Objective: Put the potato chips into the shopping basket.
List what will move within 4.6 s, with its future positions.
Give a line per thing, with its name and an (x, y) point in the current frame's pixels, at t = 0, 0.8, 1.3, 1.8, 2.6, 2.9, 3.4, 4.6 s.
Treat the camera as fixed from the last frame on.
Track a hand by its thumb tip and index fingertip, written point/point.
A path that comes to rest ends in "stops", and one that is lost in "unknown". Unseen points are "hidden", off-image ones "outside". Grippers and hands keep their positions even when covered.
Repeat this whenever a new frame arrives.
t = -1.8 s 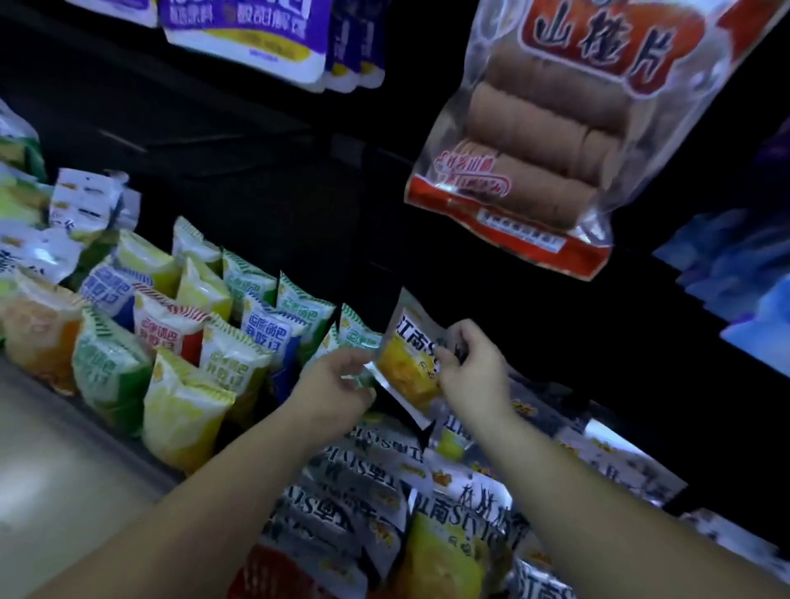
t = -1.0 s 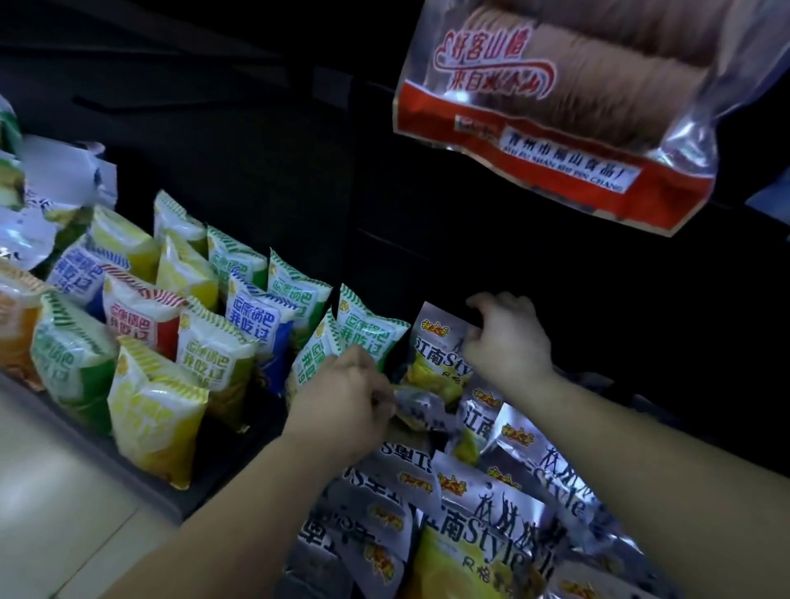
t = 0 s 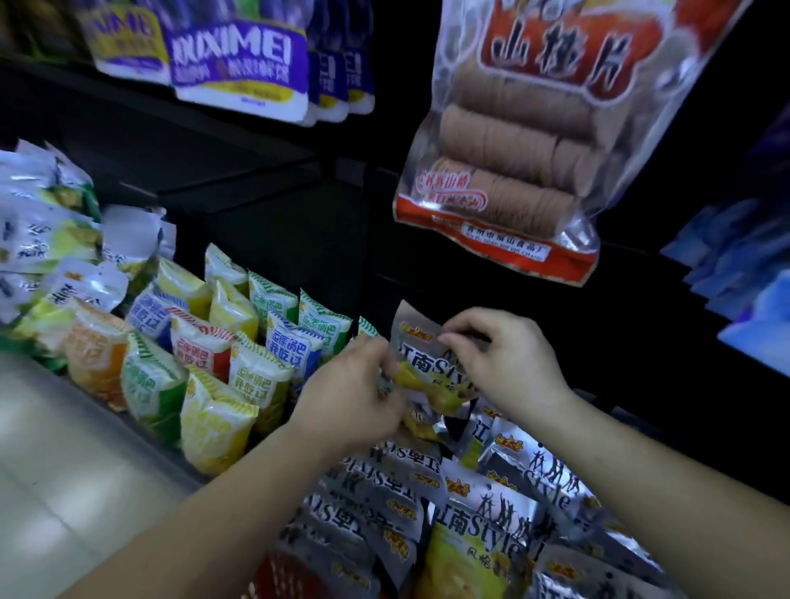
silver and yellow potato chip bag: (431, 363) outside outside outside (511, 584) outside outside outside
left hand: (403, 386)/(399, 377) outside/(485, 578) outside/(417, 418) outside/(370, 421) outside/(358, 443) outside/(373, 452) outside outside/(431, 467)
right hand: (444, 333)/(443, 336) outside outside/(679, 528) outside/(635, 523) outside/(594, 546) outside/(622, 540) outside/(646, 532) (618, 589)/(651, 504)

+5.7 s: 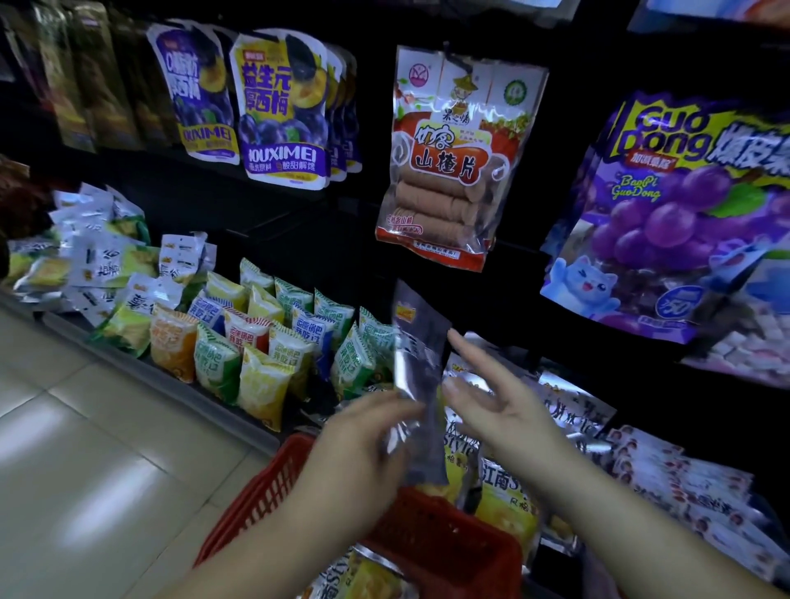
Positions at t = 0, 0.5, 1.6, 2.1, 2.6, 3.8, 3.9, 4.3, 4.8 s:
silver and yellow potato chip bag: (420, 383) (445, 414) (431, 320) (415, 345) (410, 355) stops
bunch of silver potato chip bags: hidden hidden (378, 415) (378, 415) (378, 415) (357, 425) (355, 429) (360, 409) (367, 404)
left hand: (409, 434)/(429, 403) (434, 429)/(424, 413) (368, 337)/(377, 331) (396, 366)/(396, 340) (396, 377)/(411, 346) (330, 446)/(358, 396) (323, 449)/(353, 398) (356, 379)/(356, 366) (372, 388)/(364, 390)
right hand: (446, 388)/(453, 333) (461, 385)/(474, 330) (436, 316)/(440, 318) (420, 342)/(420, 329) (419, 352)/(419, 328) (376, 376)/(378, 359) (354, 410)/(361, 385) (394, 368)/(397, 359) (410, 391)/(406, 372)

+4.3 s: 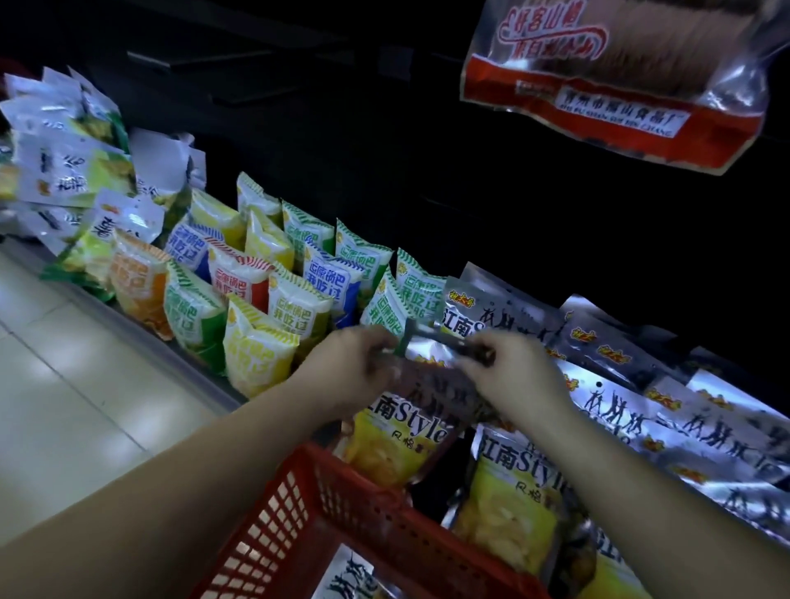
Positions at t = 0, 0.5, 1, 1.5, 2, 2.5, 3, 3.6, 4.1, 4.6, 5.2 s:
silver and yellow potato chip bag: (512, 500) (512, 500) (514, 496) (569, 459) outside outside outside (707, 583) (651, 510) (609, 454) outside
bunch of silver potato chip bags: (401, 420) (417, 417) (432, 411) stops
left hand: (395, 367)/(396, 343) (421, 382)/(407, 385) (505, 476)/(495, 467) (553, 433)/(520, 414) outside/(628, 556) outside/(676, 522) (533, 556)/(486, 447) outside/(627, 444) outside/(668, 532) outside/(580, 546) unknown
right hand: (456, 353)/(461, 337) (485, 397)/(479, 363) (553, 452)/(559, 434) (649, 413)/(688, 399) outside outside outside outside outside outside unknown

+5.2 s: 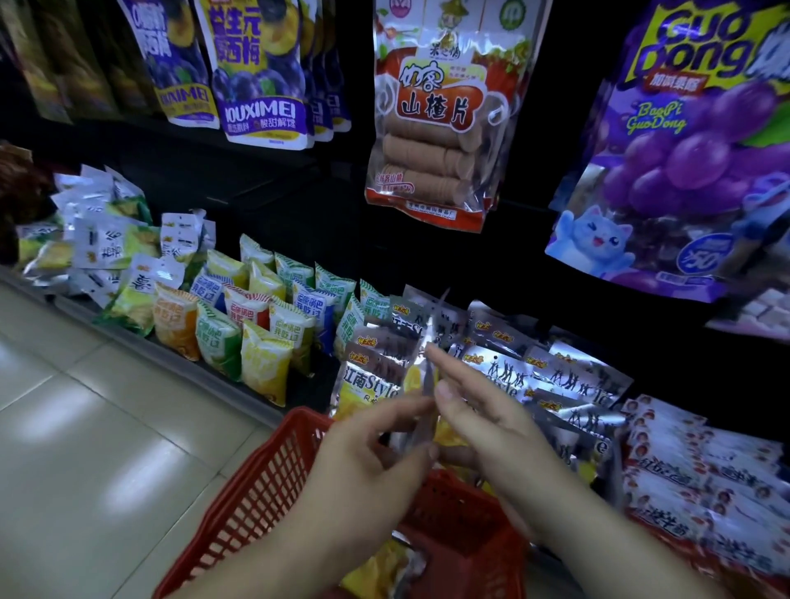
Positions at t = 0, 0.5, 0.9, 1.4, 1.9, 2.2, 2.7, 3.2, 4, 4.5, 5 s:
silver and yellow potato chip bag: (422, 383) (417, 408) (421, 432) (425, 423) (440, 400) (437, 385) (450, 443) (406, 410) (444, 442) (447, 461) (447, 461)
silver and orange-yellow potato chip bag: (450, 450) (450, 450) (450, 450) (450, 450) (450, 450) (450, 450) (450, 450) (450, 450) (450, 450) (463, 411) (464, 415)
left hand: (434, 446)/(449, 401) (385, 384)/(374, 343) (392, 395)/(387, 357) (368, 372)/(371, 363) (406, 436)/(401, 371) (405, 448)/(390, 368) (386, 404)/(392, 377) (406, 380)/(397, 360) (431, 411)/(431, 391) (445, 429)/(444, 430) (441, 424)/(439, 427)
right hand: (440, 389)/(429, 339) (455, 403)/(441, 363) (434, 405)/(439, 367) (446, 395)/(453, 355) (455, 392)/(472, 342) (443, 450)/(457, 360) (446, 432)/(452, 346) (454, 416)/(452, 353) (449, 420)/(450, 427) (502, 404)/(489, 396) (492, 404)/(497, 409)

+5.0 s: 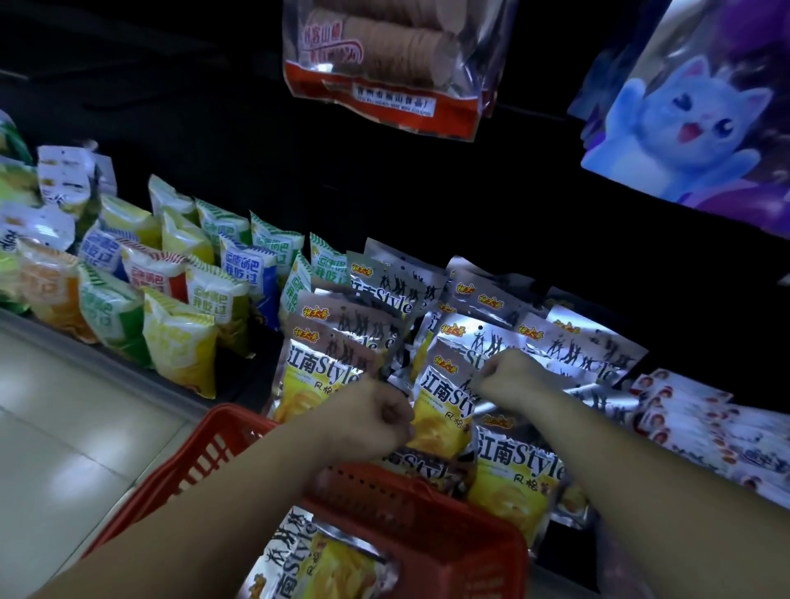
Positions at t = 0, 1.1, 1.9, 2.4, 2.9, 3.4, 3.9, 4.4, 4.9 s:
left hand: (414, 422)/(411, 425) (326, 366)/(272, 362) (287, 375)/(312, 336) (274, 367)/(290, 311) (316, 432)/(357, 345) (256, 378)/(209, 358) (328, 433)/(307, 318) (299, 426)/(308, 366) (412, 505)/(387, 348)
right hand: (478, 387)/(485, 394) (439, 416)/(590, 249) (410, 443)/(425, 327) (473, 401)/(523, 292) (392, 478)/(414, 346) (450, 420)/(464, 331) (436, 429)/(471, 319) (470, 495)/(463, 346) (459, 510)/(428, 347)

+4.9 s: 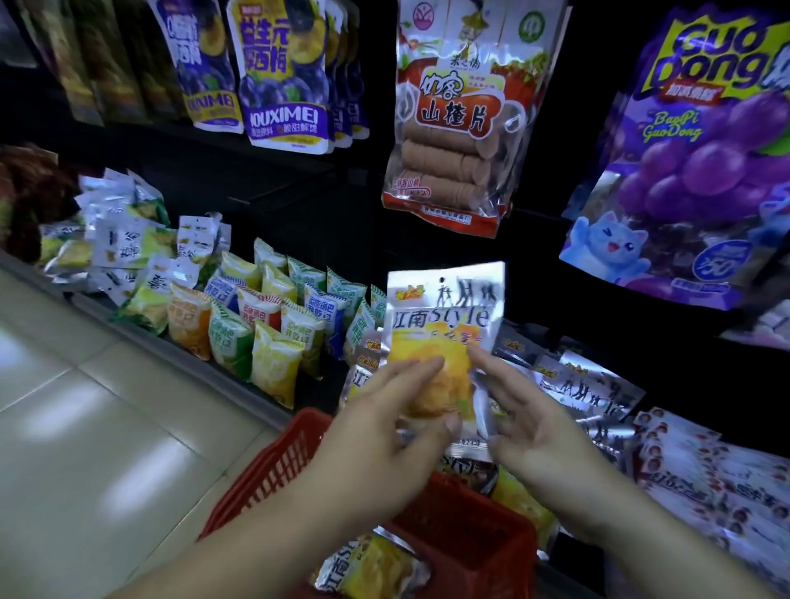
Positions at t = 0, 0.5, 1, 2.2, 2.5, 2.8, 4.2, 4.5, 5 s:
silver and orange-yellow potato chip bag: (439, 358) (463, 370) (460, 438) (452, 413) (472, 407) (459, 388) (471, 375) (451, 441) (473, 445)
left hand: (456, 414)/(445, 349) (448, 404)/(426, 329) (431, 393)/(428, 357) (413, 388)/(403, 363) (432, 407)/(410, 351) (445, 418)/(417, 343) (433, 379)/(447, 380) (408, 400)/(418, 396) (482, 438)/(456, 440)
right hand: (478, 443)/(464, 353) (486, 394)/(495, 336) (478, 406)/(482, 370) (483, 412)/(489, 353) (500, 392)/(500, 359) (470, 450)/(484, 360) (497, 354)/(502, 366) (468, 451)/(461, 445) (532, 441)/(512, 412)

